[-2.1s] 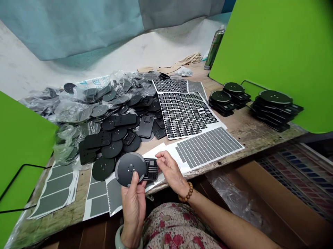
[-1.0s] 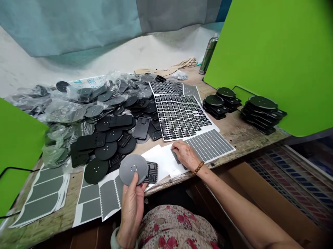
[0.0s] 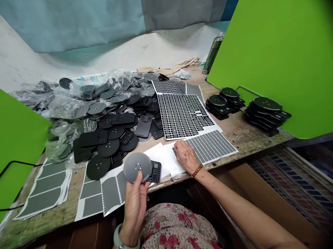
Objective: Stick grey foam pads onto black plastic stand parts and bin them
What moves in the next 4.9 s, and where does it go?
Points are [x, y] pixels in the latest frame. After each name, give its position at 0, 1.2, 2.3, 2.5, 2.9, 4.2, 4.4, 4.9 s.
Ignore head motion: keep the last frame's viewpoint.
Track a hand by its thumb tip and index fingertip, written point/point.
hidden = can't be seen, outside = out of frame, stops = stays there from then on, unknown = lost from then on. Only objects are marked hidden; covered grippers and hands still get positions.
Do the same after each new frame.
black plastic stand with round base: [142, 169] [134, 168] [134, 168] [135, 168] [134, 169] [137, 168] [137, 168] [143, 178]
narrow grey foam strip: [175, 153] [147, 179] [146, 178] [147, 178] [147, 178] hidden hidden hidden
left hand: [140, 170]/[135, 163] [132, 171]/[126, 163] [133, 170]/[128, 162] [133, 171]/[128, 163] [133, 172]/[128, 163] [133, 171]/[128, 162] [134, 171]/[129, 161] [119, 170]/[132, 161]
right hand: [179, 148]/[175, 149] [155, 172]/[155, 176] [154, 172]/[152, 175] [154, 172]/[152, 174] [153, 172]/[152, 174] [150, 173]/[159, 165] [153, 170]/[157, 164] [166, 172]/[160, 172]

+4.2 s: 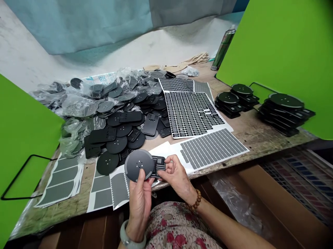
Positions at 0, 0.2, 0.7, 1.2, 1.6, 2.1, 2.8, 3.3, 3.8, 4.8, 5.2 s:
black plastic stand with round base: [145, 165] [145, 165] [151, 175] [153, 174] [152, 174] [151, 166] [152, 164] [154, 164] [154, 165] [157, 165] [158, 165]
left hand: [142, 168]/[136, 159] [142, 168]/[137, 158] [127, 166]/[140, 158] [136, 165]/[142, 156] [129, 164]/[139, 157] [155, 169]/[151, 158] [157, 169]/[154, 167] [157, 169]/[153, 162] [157, 169]/[153, 161] [162, 172]/[156, 161] [165, 175]/[157, 162]
right hand: [158, 170]/[166, 163] [161, 167]/[165, 161] [174, 170]/[168, 170] [174, 162]/[170, 160] [171, 167]/[169, 164] [168, 171]/[169, 168] [163, 176]/[167, 172] [190, 142]/[189, 144] [211, 130]/[209, 129] [212, 129]/[212, 129] [212, 129]/[212, 128]

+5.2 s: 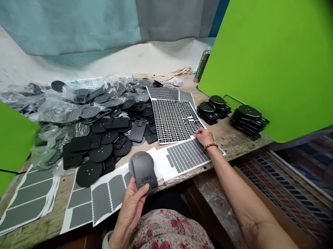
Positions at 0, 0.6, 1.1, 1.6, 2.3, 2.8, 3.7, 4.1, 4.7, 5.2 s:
small black label with white lettering: hidden hidden [194, 135] [162, 165] [142, 181] stops
left hand: [149, 181]/[143, 168] [148, 182]/[142, 169] [148, 185]/[142, 169] [147, 188]/[141, 168] [146, 189]/[139, 169] [147, 188]/[141, 168] [145, 185]/[139, 170] [140, 179]/[140, 170] stops
right hand: [195, 135]/[195, 134] [194, 135]/[195, 135] [194, 135]/[197, 135] [166, 164]/[169, 167] [149, 178]/[150, 182] [149, 178]/[151, 182] [149, 177]/[150, 182] [149, 178]/[150, 181] [148, 178]/[148, 181] [147, 175]/[152, 177]

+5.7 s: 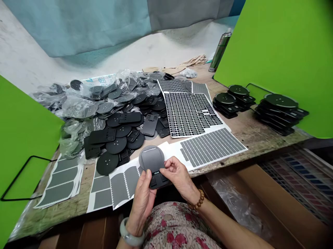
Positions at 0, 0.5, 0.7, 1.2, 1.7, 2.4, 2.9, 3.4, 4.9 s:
black plastic stand with round base: [153, 166] [152, 166] [152, 165] [153, 169] [140, 177] [99, 194] [95, 195] [83, 206] [87, 204]
white sheet with three wavy-edged grey pads: [135, 178] [135, 178] [135, 178] [135, 178] [135, 178] [147, 171] [165, 156] [169, 155] [169, 155]
small black label with white lettering: [157, 173] [156, 175] [154, 176] [148, 181] [141, 186] [100, 202] [97, 202] [84, 210] [88, 210]
rectangular grey foam pad: hidden hidden hidden hidden hidden hidden [114, 181] [114, 181] [105, 198]
left hand: [150, 169]/[155, 164] [156, 172]/[154, 163] [154, 170]/[154, 162] [155, 172]/[153, 162] [134, 169]/[136, 163] [88, 191]/[90, 180] [84, 193]/[86, 183] [72, 203]/[75, 193] [77, 201]/[83, 192]
right hand: [160, 169]/[167, 167] [160, 171]/[166, 163] [160, 171]/[165, 158] [158, 176]/[161, 157] [158, 168]/[153, 158] [163, 143]/[158, 144] [163, 145]/[160, 143] [116, 190]/[115, 192] [116, 188]/[114, 191]

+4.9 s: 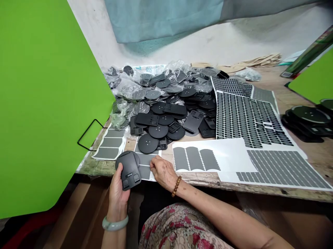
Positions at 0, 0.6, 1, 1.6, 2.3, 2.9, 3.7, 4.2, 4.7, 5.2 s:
black plastic stand with round base: [129, 170] [143, 172] [172, 185] [177, 185] [177, 186] [177, 186] [176, 186] [175, 187] [176, 188] [183, 186]
small black label with white lettering: [129, 175] [144, 180] [176, 194] [182, 195] [182, 195] [180, 195] [179, 195] [179, 197] [179, 198] [185, 194]
rectangular grey foam pad: [145, 172] [168, 165] [175, 169] [177, 177] [177, 178] [175, 178] [173, 180] [174, 181] [176, 182] [182, 176]
left hand: [123, 164]/[127, 160] [143, 166]/[139, 156] [169, 174]/[161, 165] [173, 173]/[164, 164] [172, 172]/[163, 164] [166, 168]/[164, 164] [165, 167]/[162, 165] [166, 167]/[162, 165] [168, 167]/[163, 167] [170, 162]/[170, 163]
right hand: [153, 167]/[151, 169] [176, 163]/[179, 168] [181, 165]/[182, 171] [180, 165]/[181, 170] [180, 165]/[181, 170] [179, 165]/[180, 170] [179, 165]/[179, 168] [179, 166]/[179, 165] [178, 165]/[179, 162] [193, 159]/[188, 159]

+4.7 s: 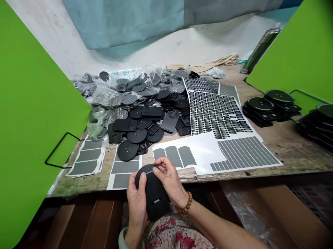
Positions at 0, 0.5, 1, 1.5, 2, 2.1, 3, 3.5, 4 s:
black plastic stand with round base: [153, 192] [160, 188] [160, 181] [159, 180] [158, 180] [159, 180] [153, 173] [173, 168] [252, 108]
small black label with white lettering: [157, 201] [161, 196] [162, 187] [160, 187] [159, 187] [160, 188] hidden hidden hidden
rectangular grey foam pad: [152, 185] [157, 179] [157, 172] [155, 172] [155, 172] [155, 172] hidden hidden hidden
left hand: [145, 172]/[142, 172] [147, 167]/[148, 167] [143, 162]/[148, 160] [142, 162]/[146, 159] [142, 162]/[146, 159] [143, 162]/[146, 160] [131, 160]/[149, 151] [149, 155]/[159, 150] [164, 155]/[172, 150]
right hand: [154, 168]/[156, 165] [166, 160]/[164, 160] [169, 167]/[168, 167] [166, 168]/[167, 170] [166, 168]/[167, 170] [167, 167]/[168, 170] [173, 176]/[173, 169] [176, 194]/[180, 158] [247, 122]/[259, 108]

